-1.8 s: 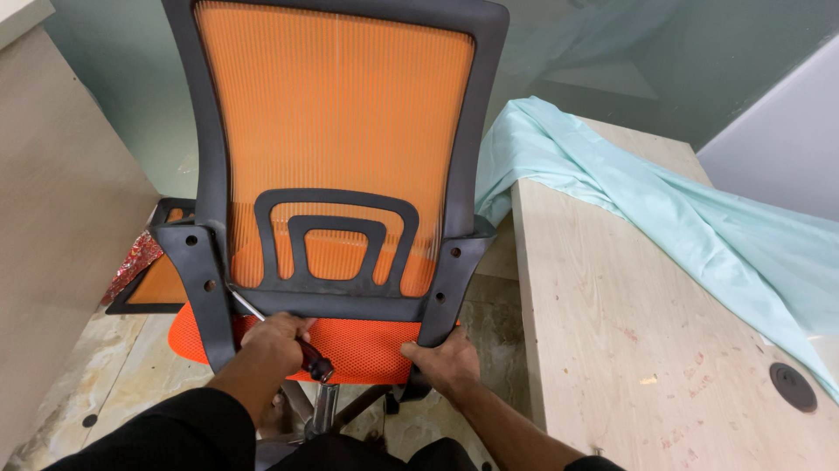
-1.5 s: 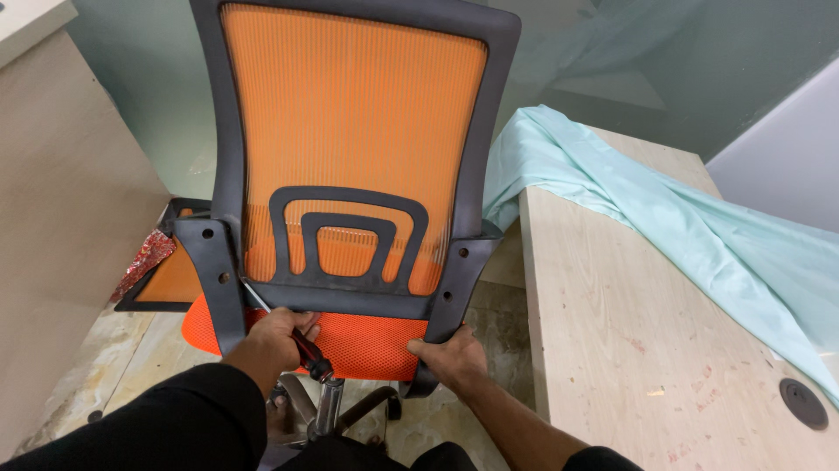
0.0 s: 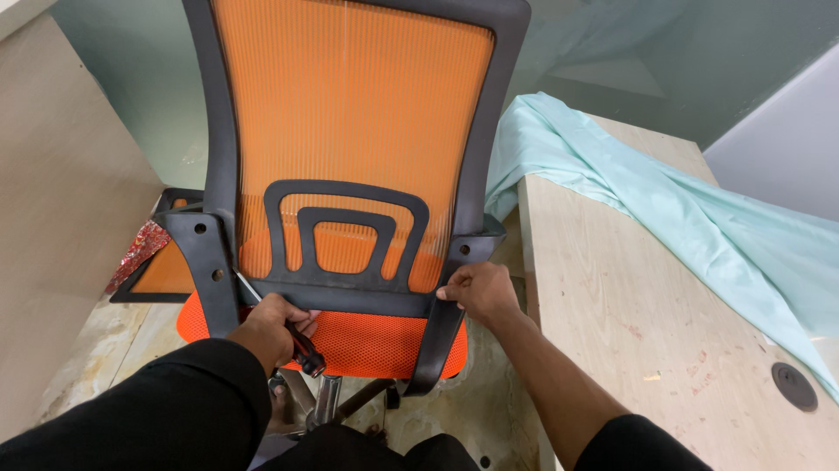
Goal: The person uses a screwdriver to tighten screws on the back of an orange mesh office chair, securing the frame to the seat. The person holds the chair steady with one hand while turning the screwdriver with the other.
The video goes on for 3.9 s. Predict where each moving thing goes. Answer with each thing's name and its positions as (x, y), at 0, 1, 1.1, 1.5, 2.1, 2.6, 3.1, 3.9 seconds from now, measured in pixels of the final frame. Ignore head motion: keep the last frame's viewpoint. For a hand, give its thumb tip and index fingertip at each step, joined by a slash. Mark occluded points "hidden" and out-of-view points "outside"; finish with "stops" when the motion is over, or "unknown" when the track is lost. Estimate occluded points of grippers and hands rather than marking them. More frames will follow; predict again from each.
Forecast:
screwdriver with red and black handle: (287, 326) (286, 323) (285, 324) (286, 325) (289, 323) (361, 315) (466, 306) (477, 312)
left hand: (302, 315)/(300, 309) (300, 314)/(299, 309) (300, 315)/(300, 308) (302, 315)/(300, 312) (297, 311)/(296, 305) (283, 304)/(288, 300) (292, 312)/(293, 303) (288, 309)/(289, 299)
right hand: (442, 295)/(453, 292) (447, 290)/(441, 289) (447, 294)/(449, 293) (442, 287)/(443, 289) (310, 372)/(327, 332) (399, 327)/(389, 309) (478, 320)/(482, 306) (489, 326)/(494, 318)

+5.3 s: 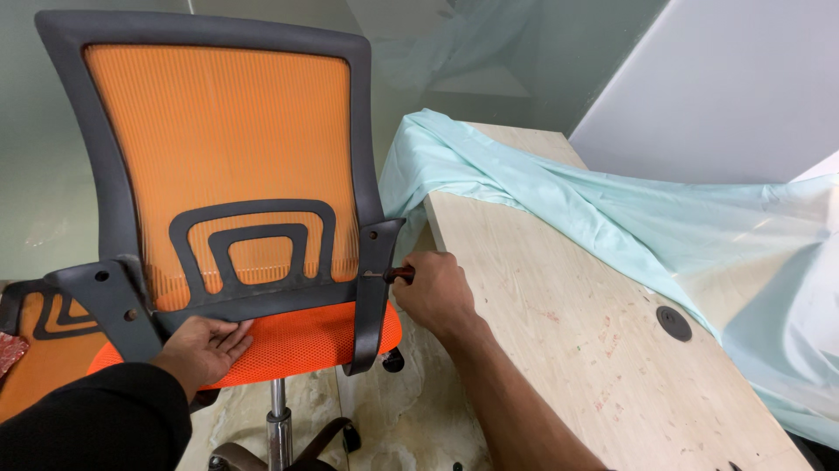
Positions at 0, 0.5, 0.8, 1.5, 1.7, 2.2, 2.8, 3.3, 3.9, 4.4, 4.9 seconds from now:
screwdriver with red and black handle: (395, 273) (398, 280) (399, 279) (400, 282) (403, 284) (409, 296) (404, 292) hidden hidden hidden (385, 251)
left hand: (232, 327)/(233, 320) (229, 339)/(230, 332) (230, 338)/(229, 333) (227, 348)/(228, 328) (228, 346)/(229, 330) (228, 349)/(230, 330) (226, 351)/(228, 332) (228, 352)/(236, 329) (236, 346)/(239, 333) (236, 351)/(240, 335) (233, 356)/(241, 331)
right hand: (404, 282)/(407, 278) (408, 287)/(410, 278) (410, 286)/(413, 277) (408, 289)/(408, 281) (412, 290)/(413, 281) (431, 297)/(433, 307) (415, 298)/(418, 287) (381, 278)/(389, 250) (369, 269)/(393, 262) (380, 254)/(403, 236) (382, 258)/(380, 244)

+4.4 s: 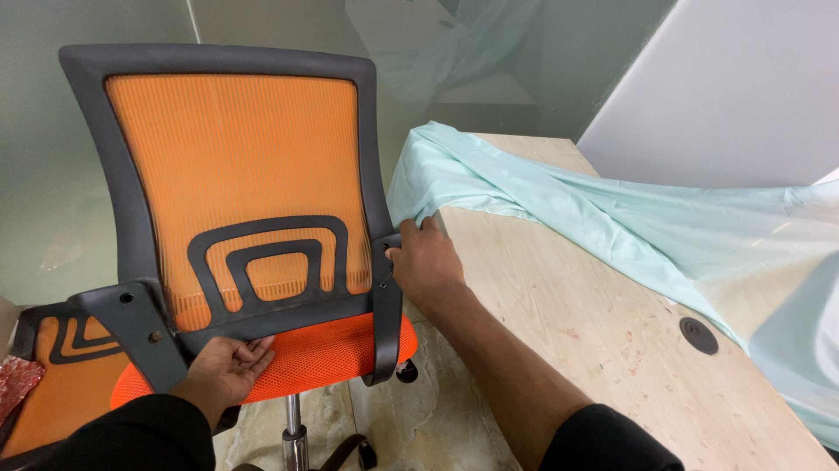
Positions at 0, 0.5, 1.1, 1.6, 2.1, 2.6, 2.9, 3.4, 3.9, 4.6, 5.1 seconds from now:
right hand: (389, 258)/(410, 240) (391, 261)/(390, 248) (396, 266)/(398, 247) (396, 264)/(404, 246) (403, 289)/(405, 273) (417, 320)/(416, 310) (396, 274)/(403, 271) (403, 301)/(412, 294) (395, 286)/(391, 281) (419, 299)/(414, 288) (403, 306)/(406, 299)

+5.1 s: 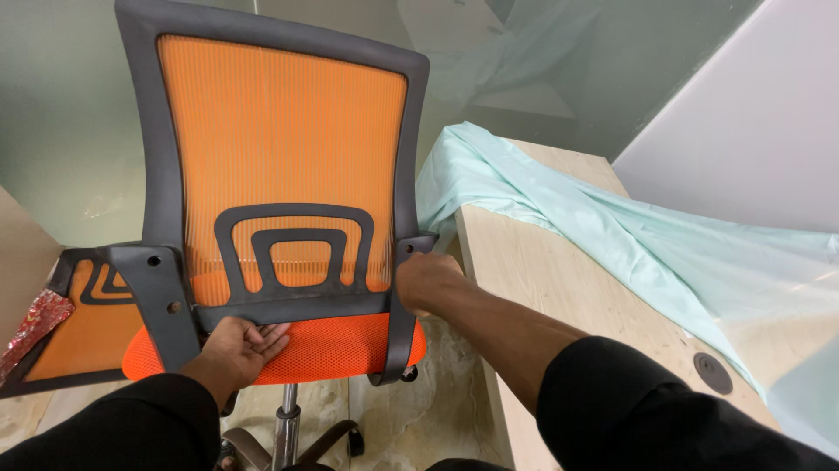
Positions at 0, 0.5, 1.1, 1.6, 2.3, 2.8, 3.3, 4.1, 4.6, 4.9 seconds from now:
screwdriver with red and black handle: hidden (416, 286) hidden hidden hidden (433, 307) (418, 294) (426, 306) hidden hidden
left hand: (258, 340)/(266, 321) (258, 324)/(262, 325) (253, 301)/(258, 320) (255, 300)/(261, 318) (251, 301)/(254, 326) (256, 301)/(260, 321) (253, 302)/(256, 325) stops
right hand: (423, 305)/(427, 298) (437, 301)/(437, 294) (426, 298)/(428, 288) (416, 313)/(435, 304) (415, 308)/(432, 301) (412, 314)/(433, 326) (461, 331)/(455, 325) (419, 307)/(423, 303) (429, 312)/(430, 308) (429, 312)/(429, 298)

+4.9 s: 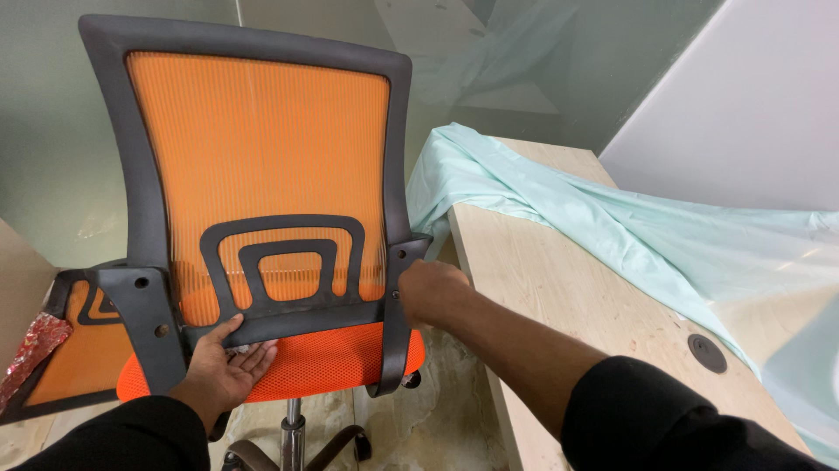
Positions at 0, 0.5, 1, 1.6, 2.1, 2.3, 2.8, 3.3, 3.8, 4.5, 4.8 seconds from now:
right hand: (424, 316)/(424, 302) (408, 298)/(404, 289) (416, 311)/(414, 297) (415, 301)/(413, 295) (427, 310)/(432, 304) (417, 303)/(414, 293) (416, 297)/(428, 307) (419, 299)/(419, 292) (418, 312)/(422, 308) (411, 302)/(408, 294) (414, 309)/(429, 308)

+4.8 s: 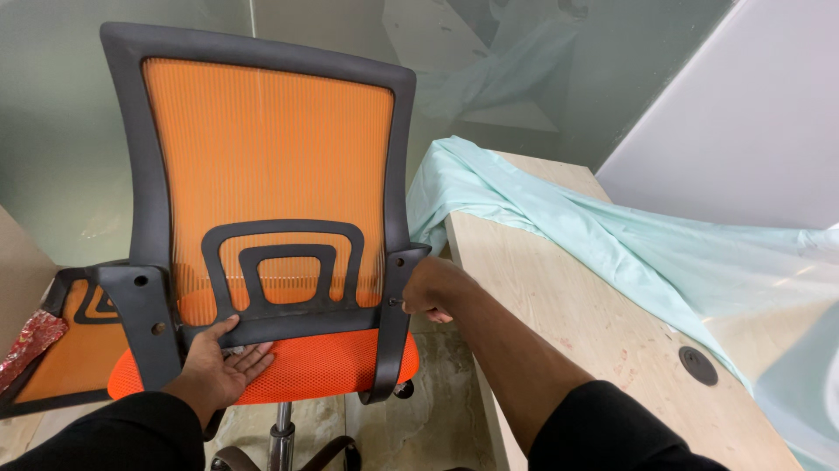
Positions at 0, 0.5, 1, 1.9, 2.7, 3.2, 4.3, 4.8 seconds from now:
right hand: (413, 311)/(428, 311) (425, 326)/(421, 323) (409, 306)/(422, 314) (403, 319)/(416, 311) (409, 301)/(412, 294) (412, 320)/(423, 315) (416, 308)/(431, 307) (423, 331)/(431, 326)

